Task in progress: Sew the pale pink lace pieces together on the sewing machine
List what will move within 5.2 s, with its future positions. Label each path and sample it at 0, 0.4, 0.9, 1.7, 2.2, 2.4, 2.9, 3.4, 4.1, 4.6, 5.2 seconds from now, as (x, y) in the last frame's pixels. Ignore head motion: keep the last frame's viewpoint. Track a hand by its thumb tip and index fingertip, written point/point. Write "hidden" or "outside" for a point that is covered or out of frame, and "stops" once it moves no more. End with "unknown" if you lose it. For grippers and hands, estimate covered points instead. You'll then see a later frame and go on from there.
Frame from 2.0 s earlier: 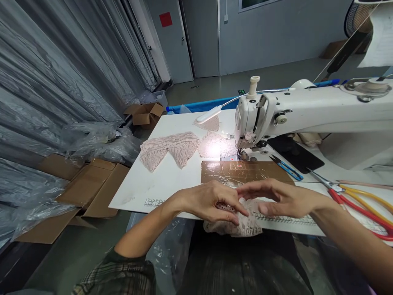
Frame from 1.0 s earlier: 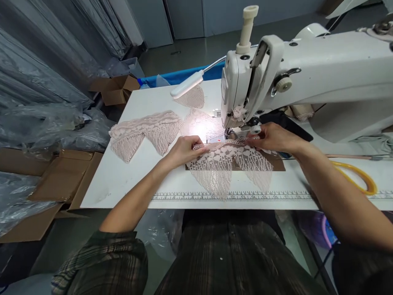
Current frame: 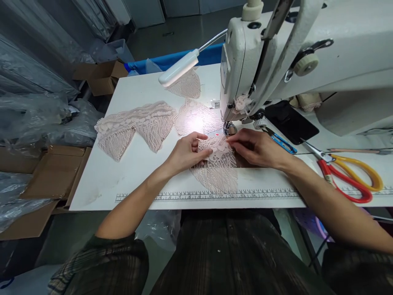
pale pink lace piece: (216, 164) (213, 162) (210, 160) (208, 158) (209, 157) (210, 158) (209, 158) (210, 159) (210, 157) (209, 162) (210, 156)
left hand: (213, 152)/(208, 141) (211, 151)/(204, 139) (220, 174)/(215, 161) (216, 183)/(211, 180) (213, 179)/(211, 180) (212, 179)/(210, 181) (213, 179)/(212, 180) (212, 179)/(212, 180) (216, 184)/(215, 175) (222, 156)/(223, 144) (219, 149)/(222, 137)
right hand: (233, 146)/(226, 144) (233, 150)/(220, 146) (230, 148)/(221, 139) (231, 149)/(222, 138) (230, 148)/(223, 141) (230, 148)/(222, 138) (238, 146)/(227, 140) (238, 153)/(222, 151) (237, 161)/(222, 162) (237, 160)/(222, 160) (235, 154)/(223, 152)

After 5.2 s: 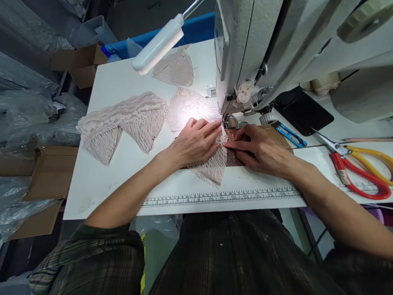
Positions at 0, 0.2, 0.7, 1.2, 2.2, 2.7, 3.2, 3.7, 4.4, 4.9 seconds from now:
pale pink lace piece: (208, 154) (208, 154) (208, 154) (208, 153) (211, 142) (207, 134) stops
left hand: (218, 145)/(221, 132) (218, 145)/(223, 132) (219, 145)/(223, 134) (220, 146)/(223, 140) (222, 138)/(223, 124) (217, 138)/(221, 125) (221, 153)/(217, 155) (217, 147)/(219, 144) (220, 157)/(220, 158) (221, 158)/(222, 160)
right hand: (235, 151)/(222, 149) (236, 151)/(222, 149) (237, 150)/(223, 147) (237, 151)/(224, 147) (234, 146)/(223, 137) (244, 141)/(231, 131) (250, 146)/(237, 141) (234, 139)/(230, 137) (238, 141)/(224, 135) (237, 142)/(224, 139)

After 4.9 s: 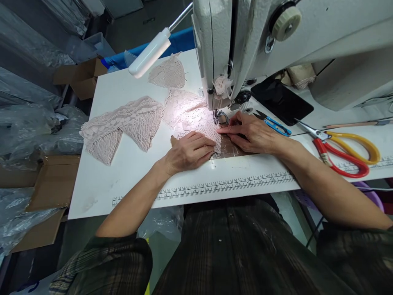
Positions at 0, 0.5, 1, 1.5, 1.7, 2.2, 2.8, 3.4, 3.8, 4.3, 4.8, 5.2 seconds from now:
pale pink lace piece: (200, 128) (200, 129) (199, 125) (197, 124) (197, 123) (197, 122) (196, 119) (196, 116) (195, 113) (193, 109) (192, 109) (195, 109)
left hand: (213, 151)/(214, 153) (212, 154)/(213, 154) (207, 158)/(213, 159) (208, 160)/(214, 157) (210, 159)/(213, 154) (211, 156)/(215, 146) (212, 150)/(215, 137) (214, 147)/(215, 131) (215, 145)/(214, 128) (215, 145)/(215, 126) (212, 137)/(216, 122) (205, 120)/(200, 109)
right hand: (228, 136)/(217, 135) (229, 142)/(218, 141) (229, 141)/(217, 139) (229, 140)/(219, 138) (228, 140)/(218, 135) (226, 139)/(218, 131) (225, 139)/(216, 130) (225, 138)/(216, 130) (225, 135)/(218, 128) (230, 119)/(227, 130) (231, 123)/(230, 121) (232, 128)/(230, 121)

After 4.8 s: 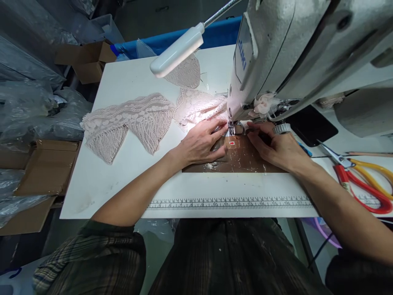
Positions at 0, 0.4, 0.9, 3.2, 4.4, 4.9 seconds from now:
pale pink lace piece: (209, 116) (212, 115) (215, 109) (216, 113) stops
pale pink lace piece: hidden hidden hidden hidden (238, 166) (247, 162)
pale pink lace piece: (192, 105) (194, 101) (200, 89) (199, 92) stops
left hand: (225, 147)/(231, 131) (220, 128)/(215, 115) (204, 125)/(200, 107) unknown
right hand: (249, 135)/(246, 132) (248, 140)/(245, 132) (246, 144)/(242, 132) (157, 148)/(149, 127) (252, 149)/(246, 148) unknown

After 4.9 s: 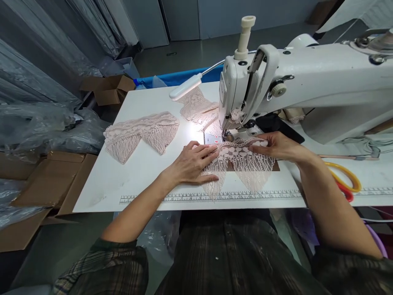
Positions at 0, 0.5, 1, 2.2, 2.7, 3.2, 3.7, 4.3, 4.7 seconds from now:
pale pink lace piece: (236, 162) (235, 163) (213, 169) (204, 164) (204, 165) (204, 165) (205, 166) (205, 168) (209, 161)
left hand: (219, 181)/(221, 157) (217, 181)/(218, 155) (213, 162)/(204, 143) (203, 158)/(197, 142) (203, 158)/(197, 142) (203, 156)/(197, 142) (202, 146)/(201, 143) (218, 163)/(219, 153) (221, 155)/(223, 146)

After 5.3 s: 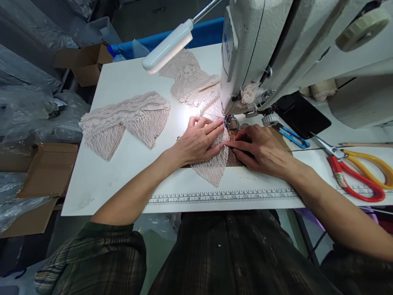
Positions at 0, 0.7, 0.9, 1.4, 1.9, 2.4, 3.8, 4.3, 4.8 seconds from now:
pale pink lace piece: (209, 153) (210, 154) (211, 154) (212, 145) (211, 139) (211, 137) (208, 138) (209, 136) (209, 134)
left hand: (222, 146)/(226, 131) (225, 147)/(223, 143) (222, 150)/(223, 143) (224, 144)/(225, 132) (221, 128)/(220, 119) (215, 140)/(217, 133) (220, 153)/(212, 155) (217, 162)/(219, 163) (221, 161)/(219, 162)
right hand: (234, 151)/(225, 146) (236, 152)/(226, 146) (236, 152)/(226, 145) (233, 144)/(226, 134) (233, 146)/(225, 137) (247, 134)/(239, 126) (222, 162)/(226, 158) (239, 137)/(232, 132) (237, 140)/(227, 133)

